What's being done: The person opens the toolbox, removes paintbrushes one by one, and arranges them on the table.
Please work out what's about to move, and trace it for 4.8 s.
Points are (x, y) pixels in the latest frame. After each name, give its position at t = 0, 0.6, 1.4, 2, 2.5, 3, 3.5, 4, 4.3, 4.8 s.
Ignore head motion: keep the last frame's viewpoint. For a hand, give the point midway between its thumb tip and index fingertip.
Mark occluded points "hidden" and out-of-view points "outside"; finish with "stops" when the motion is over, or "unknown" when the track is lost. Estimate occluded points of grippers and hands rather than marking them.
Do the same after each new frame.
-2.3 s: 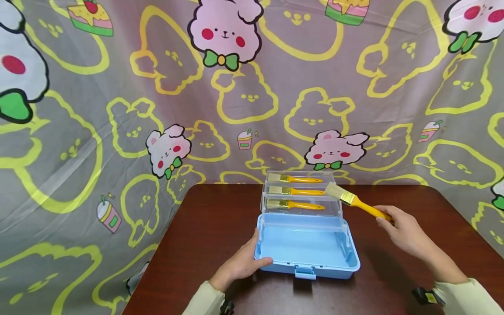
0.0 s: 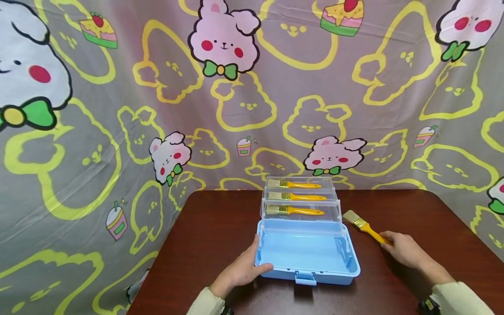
right hand: (382, 241) (377, 248) (370, 247) (367, 246) (367, 240) (352, 223) (333, 216) (319, 217) (317, 217) (315, 219)

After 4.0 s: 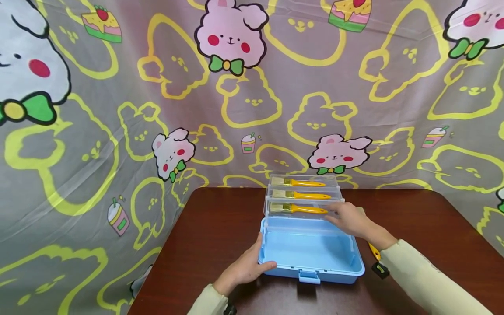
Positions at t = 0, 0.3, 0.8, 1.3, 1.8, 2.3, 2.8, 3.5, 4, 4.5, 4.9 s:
yellow-handled paintbrush: (298, 208) (298, 208) (298, 208) (298, 210) (298, 211) (299, 211) (298, 212) (299, 214) (305, 214) (311, 213) (318, 209)
right hand: (323, 215) (321, 216) (319, 218) (317, 220) (316, 221) (315, 221) (311, 221) (311, 217) (317, 218) (325, 218) (335, 217)

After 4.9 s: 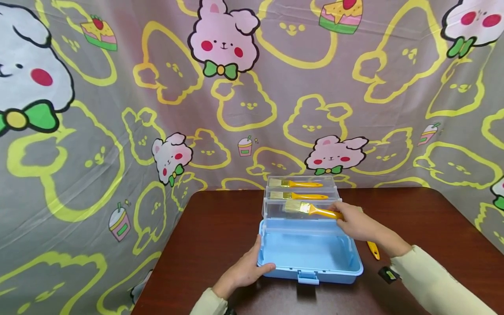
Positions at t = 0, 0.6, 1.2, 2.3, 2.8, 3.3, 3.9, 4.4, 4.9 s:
yellow-handled paintbrush: (315, 210) (334, 209) (358, 204) (387, 214) (393, 222) (394, 224) (392, 227) (389, 229) (387, 230)
right hand: (332, 217) (352, 219) (378, 217) (408, 227) (415, 233) (414, 238) (405, 243) (395, 242) (393, 243)

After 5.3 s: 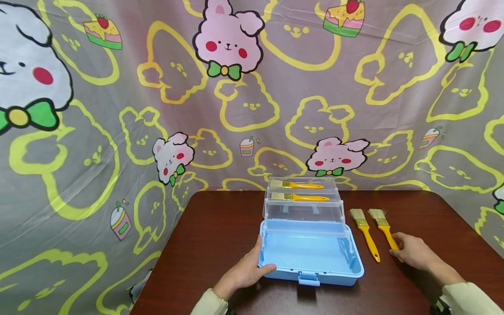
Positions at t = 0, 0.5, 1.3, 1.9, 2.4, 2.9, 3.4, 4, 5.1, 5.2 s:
right hand: (392, 245) (392, 244) (377, 215) (343, 200) (329, 197) (321, 196) (319, 196) (317, 197) stops

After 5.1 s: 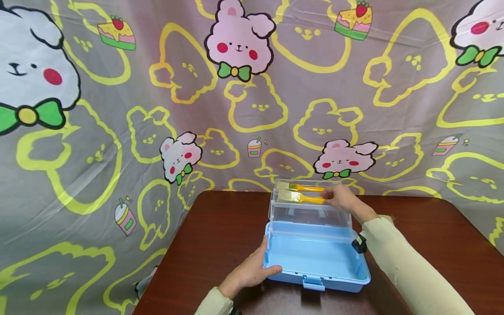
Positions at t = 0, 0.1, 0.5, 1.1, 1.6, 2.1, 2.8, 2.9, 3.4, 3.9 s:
yellow-handled paintbrush: (306, 199) (305, 198) (308, 196) (311, 194) (319, 194) (331, 193) (360, 196) (363, 197) (385, 202) (404, 211)
right hand: (321, 201) (322, 201) (322, 199) (327, 195) (335, 195) (348, 195) (377, 204) (382, 205) (403, 210) (421, 222)

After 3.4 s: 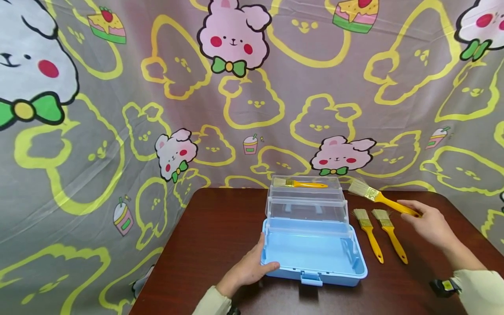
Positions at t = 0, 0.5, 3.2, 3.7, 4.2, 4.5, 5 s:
yellow-handled paintbrush: (383, 199) (401, 209) hidden hidden (415, 236) stops
right hand: (400, 208) (418, 220) unknown

